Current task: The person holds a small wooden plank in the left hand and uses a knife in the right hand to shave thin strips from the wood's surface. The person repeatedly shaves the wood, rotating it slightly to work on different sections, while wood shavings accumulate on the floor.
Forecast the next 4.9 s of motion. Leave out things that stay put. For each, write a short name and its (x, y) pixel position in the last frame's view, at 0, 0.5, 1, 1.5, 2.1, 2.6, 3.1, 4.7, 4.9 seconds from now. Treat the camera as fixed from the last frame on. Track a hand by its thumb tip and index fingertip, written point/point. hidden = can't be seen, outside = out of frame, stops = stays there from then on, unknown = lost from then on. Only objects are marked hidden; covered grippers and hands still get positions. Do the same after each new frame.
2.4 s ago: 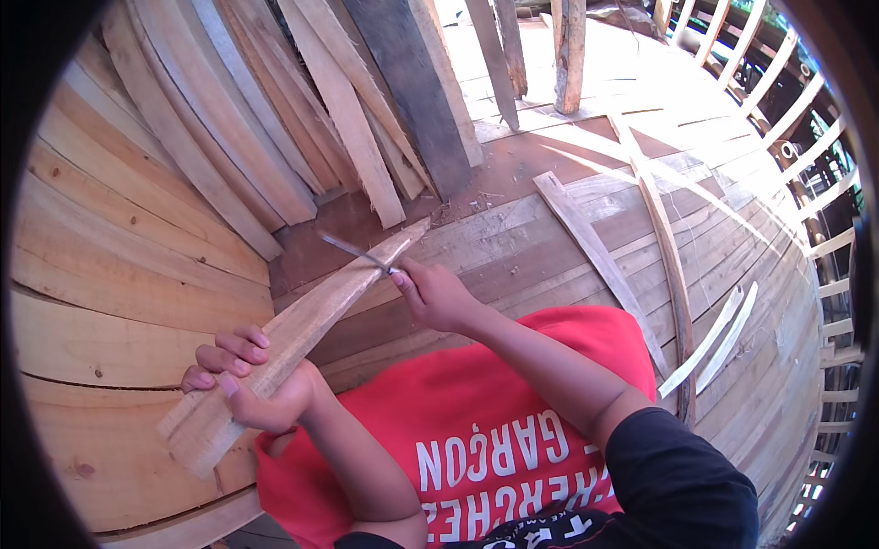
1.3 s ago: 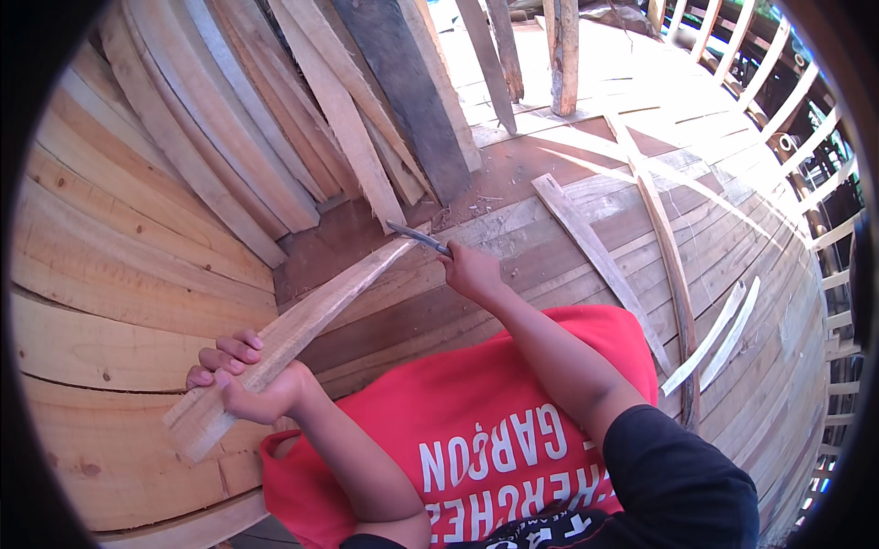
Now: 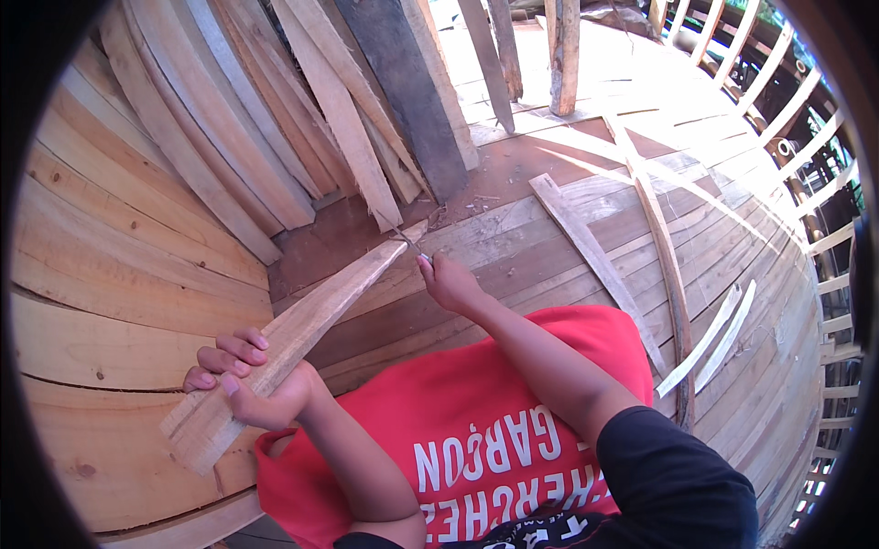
tapered wooden plank: (308, 320) (298, 331) (304, 324) (297, 329) (295, 331) (297, 327) (293, 331) (301, 325) (304, 323)
small knife: (413, 246) (375, 252) (415, 244) (380, 249) (385, 248) (412, 242) (365, 273) (368, 265) (374, 260)
right hand: (419, 258)/(433, 269) (395, 270)/(411, 278) (428, 258)/(444, 266) (397, 267)/(405, 272) (399, 265)/(417, 274) (429, 255)/(442, 264) (390, 284)/(398, 289) (401, 274)/(410, 283) (399, 274)/(412, 282)

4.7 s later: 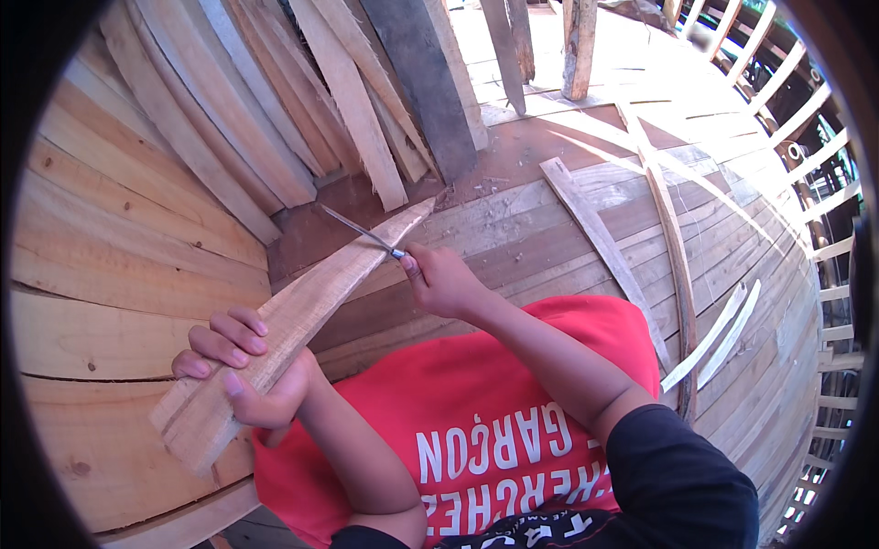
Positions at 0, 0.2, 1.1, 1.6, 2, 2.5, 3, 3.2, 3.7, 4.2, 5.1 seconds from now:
tapered wooden plank: (305, 305) (308, 302) (312, 303) (319, 295) (307, 301) (306, 309) (311, 300) (313, 311) (314, 305) (308, 317) (310, 341)
small knife: (376, 240) (383, 235) (394, 229) (433, 223) (397, 226) (404, 238) (441, 227) (401, 246) (452, 234) (408, 245) (442, 236)
left hand: (230, 372)/(200, 359) (227, 372)/(200, 359) (231, 370)/(202, 359) (235, 366)/(206, 353) (221, 360)/(197, 354) (196, 379)/(195, 364) (187, 371)/(195, 359) (185, 374)/(189, 367) (203, 348)/(199, 349) (227, 347)/(205, 349) (251, 350)/(224, 359)
right hand: (412, 252)/(420, 261) (409, 251)/(422, 261) (417, 245)/(427, 254) (447, 234)/(455, 243) (416, 244)/(426, 254) (428, 246)/(441, 266) (467, 223)/(474, 247) (442, 235)/(453, 263) (478, 229)/(481, 254) (455, 242)/(459, 266) (469, 234)/(474, 254)

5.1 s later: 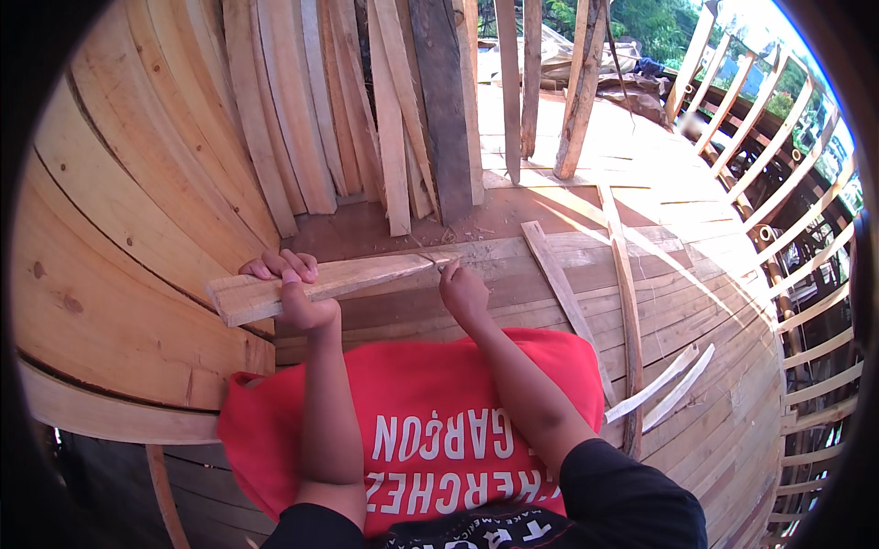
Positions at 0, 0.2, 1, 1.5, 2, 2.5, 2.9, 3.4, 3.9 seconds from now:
tapered wooden plank: (335, 277) (342, 271) (330, 266) (340, 262) (342, 266) (358, 258) (356, 258) (353, 257) (345, 258)
small knife: (433, 261) (461, 261) (453, 257) (426, 250) (406, 250) (469, 248) (475, 249) (464, 247) (430, 246)
left hand: (289, 269)/(264, 271) (297, 260)/(271, 262) (280, 254)/(259, 259) (294, 254)/(273, 259) (301, 259)/(278, 263) (323, 254)/(296, 255) (325, 253)/(298, 253) (317, 252)/(291, 253) (310, 252)/(288, 256)
right hand: (454, 262)/(455, 282) (478, 259)/(477, 279) (466, 253)/(465, 275) (445, 254)/(445, 278) (433, 254)/(436, 280) (489, 253)/(486, 272) (493, 254)/(491, 273) (479, 249)/(476, 270) (451, 249)/(452, 273)

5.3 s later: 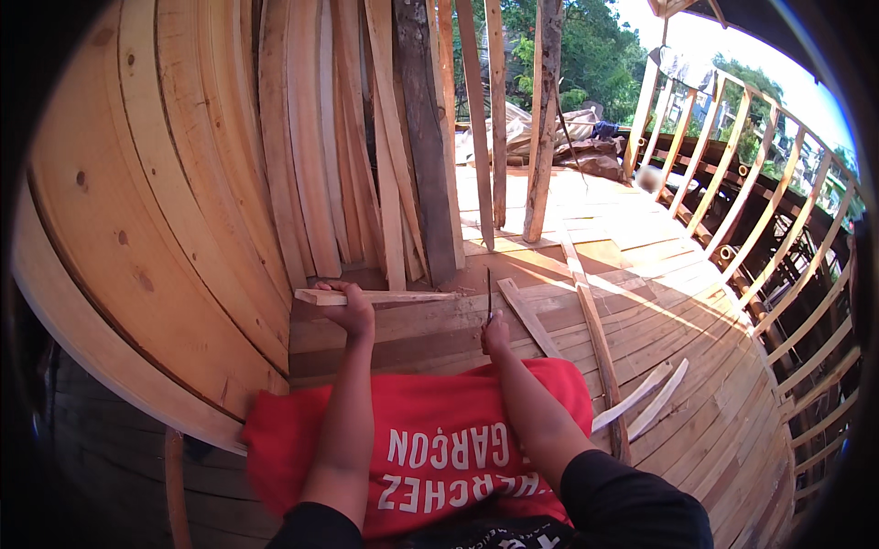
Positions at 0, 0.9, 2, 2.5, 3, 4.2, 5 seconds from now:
tapered wooden plank: (374, 296) (362, 302) (318, 285) (310, 287) stops
small knife: (490, 302) (472, 317) (484, 315) (498, 345) (483, 350) (461, 312) (401, 352)
left hand: (344, 284)/(332, 288) (345, 289)/(331, 280) (274, 277)/(263, 275) (268, 276)/(258, 276) (272, 276)/(260, 275) (278, 274)/(266, 271) (280, 274)/(268, 271)
right hand: (498, 309)/(483, 330) (475, 333)/(478, 335) (492, 327)/(492, 322) (516, 343)/(510, 335) (502, 347)/(497, 340) (472, 337)/(464, 316) (436, 368)/(411, 352)

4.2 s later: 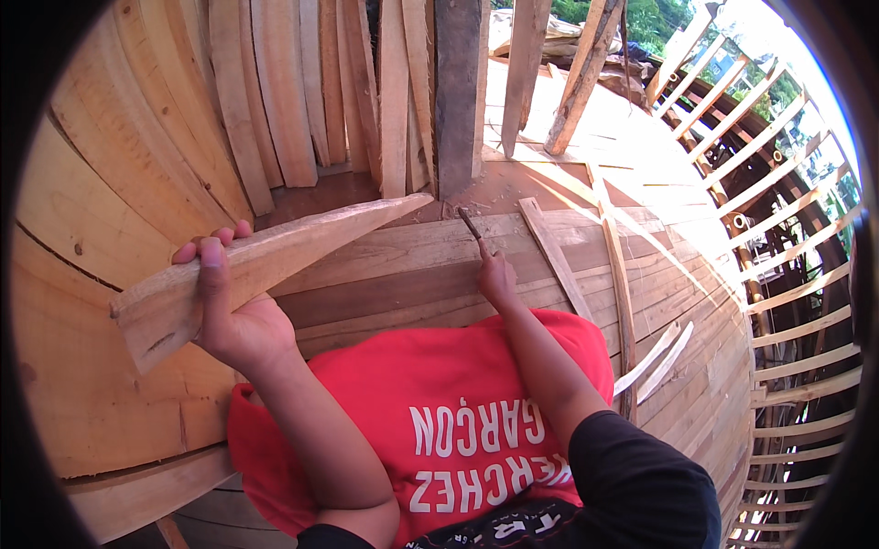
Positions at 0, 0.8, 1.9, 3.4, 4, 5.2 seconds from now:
tapered wooden plank: (272, 257) (272, 257) (263, 261) (261, 264) (312, 254) (448, 262)
small knife: (475, 233) (400, 285) (421, 286) (466, 242) (524, 237) (467, 221)
left hand: (209, 246)/(189, 242) (213, 244)/(194, 238) (203, 243)/(190, 239) (193, 245)/(181, 242) (282, 249)/(276, 228) (296, 329)/(379, 257)
right hand: (487, 267)/(478, 239) (444, 307)/(413, 286) (467, 306)/(434, 287) (498, 276)/(479, 249) (512, 249)/(524, 254) (463, 239)/(443, 251)

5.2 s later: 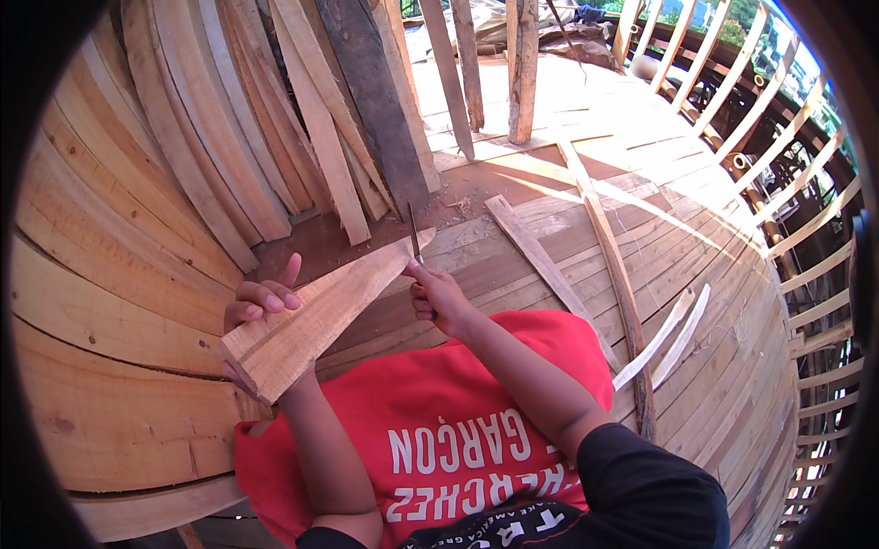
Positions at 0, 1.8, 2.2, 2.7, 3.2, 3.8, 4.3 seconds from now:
tapered wooden plank: (330, 305) (309, 293) (307, 294) (310, 291) (316, 293) stops
small knife: (415, 242) (372, 246) (339, 273) (379, 261) (402, 246) (337, 299) (334, 304)
left hand: (217, 377)/(262, 316) (202, 377)/(252, 353) (209, 381)/(258, 360) (223, 388)/(271, 362) (229, 389)/(277, 356) (213, 385)/(260, 361) (226, 387)/(275, 359)
right hand: (412, 261)/(400, 275) (376, 263)/(390, 282) (360, 287)/(380, 296) (398, 263)/(404, 297) (420, 256)/(422, 279) (375, 282)/(384, 314) (378, 284)/(389, 315)

